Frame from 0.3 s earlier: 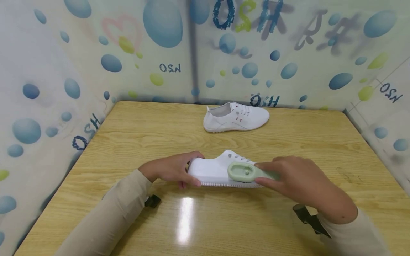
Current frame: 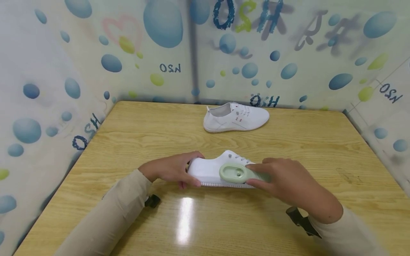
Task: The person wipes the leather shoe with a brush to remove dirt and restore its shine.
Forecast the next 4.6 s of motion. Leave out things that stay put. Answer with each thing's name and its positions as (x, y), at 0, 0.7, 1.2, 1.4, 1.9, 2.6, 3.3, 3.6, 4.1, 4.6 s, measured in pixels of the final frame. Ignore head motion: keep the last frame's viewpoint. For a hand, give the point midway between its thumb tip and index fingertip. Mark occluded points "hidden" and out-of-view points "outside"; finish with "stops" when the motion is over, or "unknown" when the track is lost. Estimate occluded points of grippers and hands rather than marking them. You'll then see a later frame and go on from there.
light green shoe brush: (243, 174) (256, 174) (246, 173) (246, 173) (255, 173) (256, 173) (254, 174) (257, 173) (250, 172) (242, 173)
right hand: (243, 175) (255, 175) (246, 172) (245, 172) (253, 173) (256, 174) (253, 175) (256, 174) (248, 173) (241, 175)

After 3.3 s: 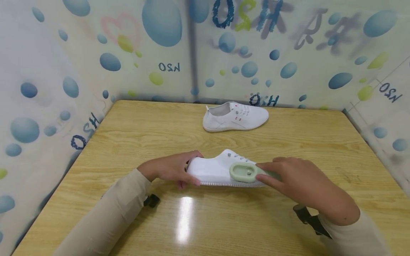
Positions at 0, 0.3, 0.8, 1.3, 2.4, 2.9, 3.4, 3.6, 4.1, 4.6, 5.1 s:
white leather shoe: (224, 169) (224, 169) (223, 169) (221, 169) (218, 167) (216, 156) (216, 158) (216, 158) (216, 157) (217, 159) (217, 163)
light green shoe brush: (253, 174) (257, 173) (249, 172) (241, 173) (243, 170) (250, 157) (248, 159) (245, 163) (255, 158) (248, 164) (255, 160)
left hand: (199, 173) (199, 173) (199, 173) (199, 173) (193, 171) (184, 161) (184, 161) (184, 161) (184, 162) (184, 163) (183, 172)
right hand: (252, 174) (255, 174) (247, 173) (241, 174) (242, 172) (248, 155) (246, 159) (241, 164) (252, 157) (246, 164) (253, 161)

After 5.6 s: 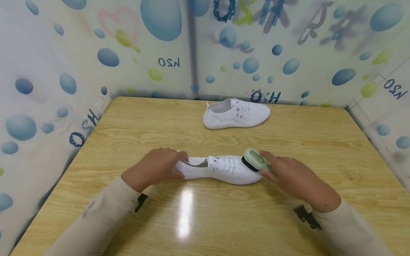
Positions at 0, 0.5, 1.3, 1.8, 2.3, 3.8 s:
light green shoe brush: (259, 162) (260, 169) (267, 171) (266, 163) (261, 171) (266, 170)
right hand: (257, 164) (257, 171) (264, 173) (263, 165) (258, 172) (261, 172)

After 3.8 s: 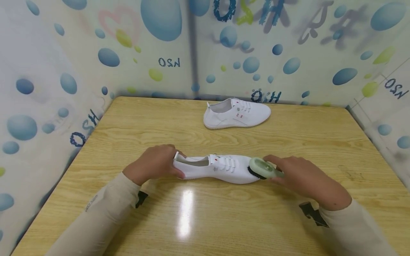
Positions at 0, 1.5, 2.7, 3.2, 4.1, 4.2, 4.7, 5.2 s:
light green shoe brush: (267, 170) (259, 166) (262, 165) (269, 171) (266, 165) (268, 168) (258, 167) (265, 169)

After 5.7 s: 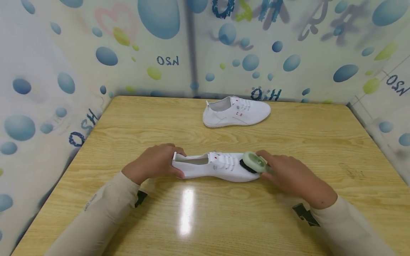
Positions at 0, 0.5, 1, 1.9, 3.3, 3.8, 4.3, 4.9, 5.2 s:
light green shoe brush: (258, 164) (270, 168) (262, 171) (266, 154) (268, 146) (262, 155) (258, 159) (257, 160) (246, 160)
left hand: (181, 169) (181, 169) (181, 169) (184, 168) (183, 145) (186, 148) (185, 153) stops
right hand: (255, 167) (266, 171) (260, 172) (265, 157) (266, 149) (257, 155) (253, 160) (257, 161) (244, 162)

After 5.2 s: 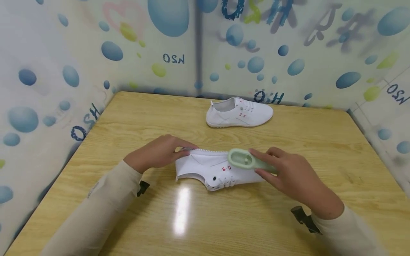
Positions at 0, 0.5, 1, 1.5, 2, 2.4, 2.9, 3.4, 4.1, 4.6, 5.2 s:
light green shoe brush: (250, 161) (246, 159) (257, 163) (243, 161) (240, 159) (234, 160) (228, 160) (241, 160) (267, 166) (248, 162) (221, 161)
right hand: (249, 163) (246, 162) (255, 164) (240, 161) (237, 160) (231, 160) (226, 161) (240, 162) (265, 168) (247, 164) (220, 162)

